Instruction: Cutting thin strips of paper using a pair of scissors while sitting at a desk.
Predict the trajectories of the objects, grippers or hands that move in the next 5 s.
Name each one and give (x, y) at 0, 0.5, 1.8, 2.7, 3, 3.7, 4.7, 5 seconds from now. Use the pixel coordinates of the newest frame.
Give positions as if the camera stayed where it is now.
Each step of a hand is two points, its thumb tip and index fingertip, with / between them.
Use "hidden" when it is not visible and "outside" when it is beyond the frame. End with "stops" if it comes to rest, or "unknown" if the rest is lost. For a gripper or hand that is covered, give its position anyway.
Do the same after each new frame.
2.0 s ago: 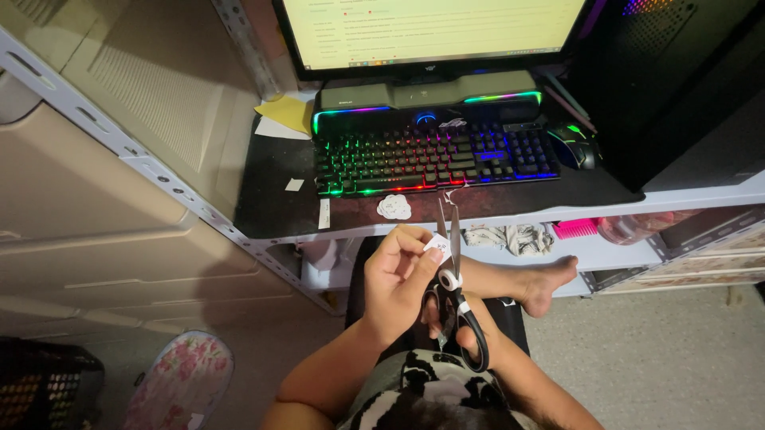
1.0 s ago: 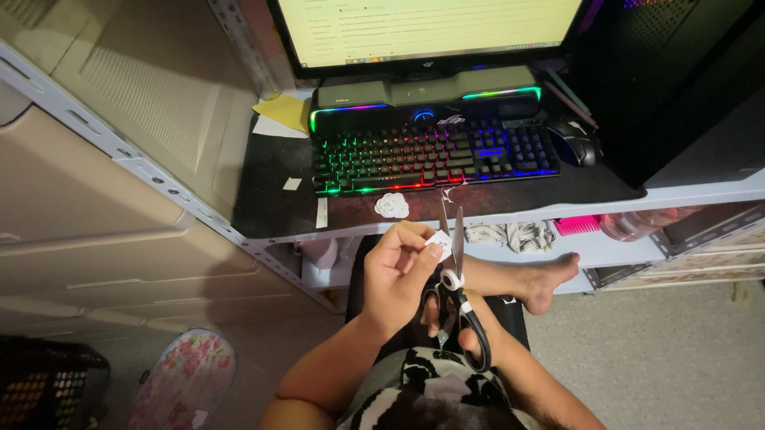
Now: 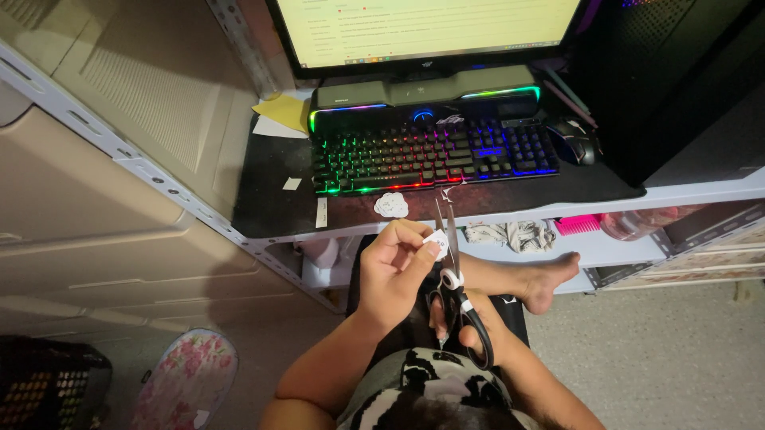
small printed paper piece: (438, 244) (435, 244) (428, 242) (427, 241) (425, 240) (423, 238) stops
left hand: (434, 247)/(422, 252) (431, 245)/(421, 251) (424, 237)/(417, 247) (430, 248)/(419, 254) (425, 246)/(420, 253) (421, 244)/(410, 253) (412, 237)/(399, 248) (411, 236)/(400, 245)
right hand: (469, 334)/(444, 333) (470, 334)/(447, 335) (469, 334)/(450, 341) (471, 338)/(453, 344) (470, 338)/(453, 342) (471, 339)/(455, 344) (468, 340)/(459, 347) (470, 341)/(461, 348)

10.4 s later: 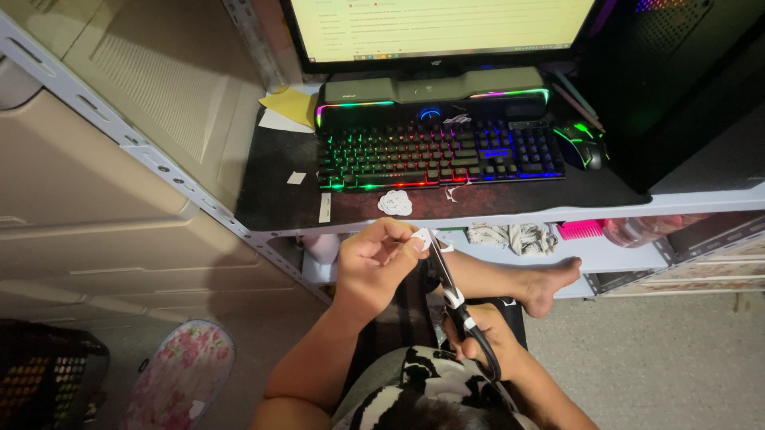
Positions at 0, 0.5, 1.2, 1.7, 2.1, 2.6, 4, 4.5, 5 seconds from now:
black-handled scissors: (455, 300) (457, 299) (457, 301) (458, 302) (458, 302) (458, 303) (457, 304) (458, 296) (468, 285)
small printed paper piece: (422, 239) (425, 239) (422, 242) (423, 243) (424, 244) (425, 247) (422, 246) (403, 236) (396, 198)
left hand: (420, 244)/(405, 250) (421, 242)/(412, 249) (418, 242)/(411, 251) (418, 242)/(413, 250) (421, 244)/(413, 252) (421, 243)/(413, 252) (416, 239)/(412, 247) (398, 232)/(398, 233) (393, 195)/(390, 202)
right hand: (471, 348)/(465, 354) (472, 347)/(466, 353) (473, 349)/(466, 353) (472, 350)/(468, 354) (471, 349)/(469, 353) (474, 352)/(468, 355) (467, 350)/(466, 353) (461, 340)/(461, 350) (460, 311)/(464, 323)

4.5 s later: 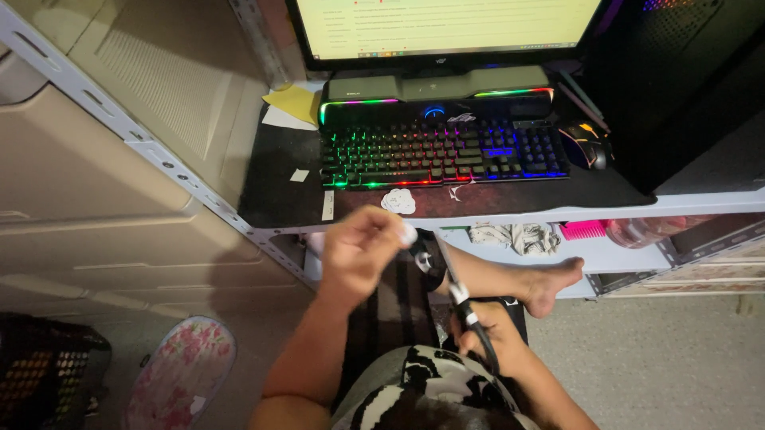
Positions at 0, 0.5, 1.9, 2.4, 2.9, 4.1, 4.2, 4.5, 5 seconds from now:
black-handled scissors: (461, 296) (471, 284) (509, 325) (512, 325) (515, 324) (503, 298) (500, 299) (490, 301) (486, 301)
small printed paper piece: (408, 235) (399, 197) hidden hidden hidden hidden hidden hidden hidden
long printed paper strip: hidden hidden hidden hidden hidden (445, 256) (446, 257) (461, 243) (436, 231)
left hand: (402, 231)/(402, 232) (397, 194)/(393, 201) (597, 238)/(581, 263) (597, 232)/(588, 255) (594, 241)/(585, 265) (448, 259)/(480, 216) (454, 255)/(475, 231) (441, 263)/(479, 229) (432, 236)/(447, 205)
right hand: (465, 340)/(464, 350) (463, 311)/(467, 322) (515, 347)/(523, 356) unknown

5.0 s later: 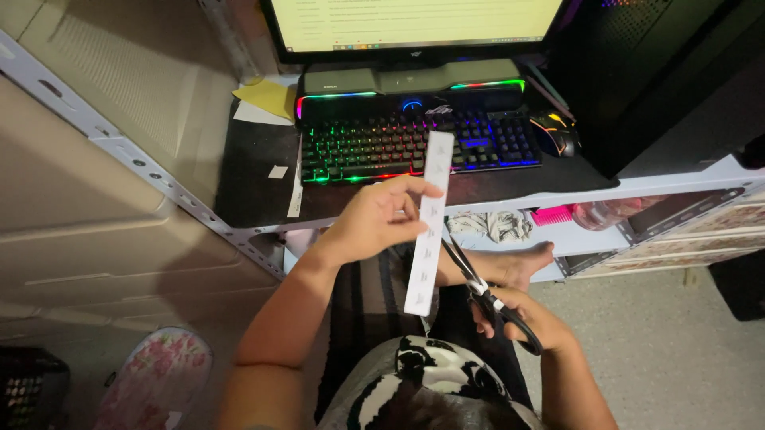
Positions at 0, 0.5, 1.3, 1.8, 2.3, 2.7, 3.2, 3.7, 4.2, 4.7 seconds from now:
black-handled scissors: (480, 290) (476, 295) (478, 296) (493, 294) (493, 293) (491, 293) (477, 304) (455, 295) (446, 280) (441, 285)
long printed paper strip: (430, 223) (434, 191) (458, 202) (469, 204) (473, 211) (471, 213) (307, 165) (248, 168) stops
small printed paper piece: hidden hidden hidden hidden hidden hidden hidden hidden (404, 224) (419, 240)
left hand: (427, 229)/(440, 197) (431, 222)/(435, 195) (442, 236)/(455, 233) (446, 272)/(459, 236) (441, 275)/(467, 238) (437, 276)/(467, 239) (315, 200)/(312, 158) (280, 207)/(270, 181) (402, 230)/(397, 217) (429, 248)/(417, 232)
right hand: (511, 328)/(483, 328) (505, 333)/(479, 333) (511, 335)/(480, 331) (527, 343)/(494, 328) (529, 341)/(501, 327) (523, 340)/(504, 327) (493, 335)/(500, 332) (467, 323)/(477, 326) (460, 325)/(428, 307) (456, 334)/(426, 316)

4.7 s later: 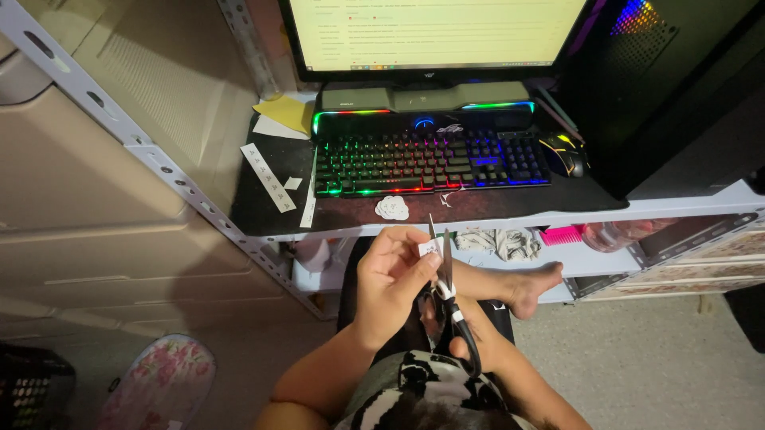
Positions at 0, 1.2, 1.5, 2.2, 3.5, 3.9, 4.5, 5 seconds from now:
black-handled scissors: (448, 295) (453, 294) (455, 295) (463, 296) (466, 302) stops
small printed paper piece: (428, 250) (434, 253) (436, 254) (442, 255) stops
right hand: (462, 343)/(433, 326) (466, 344)/(435, 326) (468, 344)/(424, 305) (482, 347)/(455, 334) (488, 355)/(461, 341) (489, 354)/(461, 341) (492, 353)/(464, 345) (494, 355)/(468, 351)

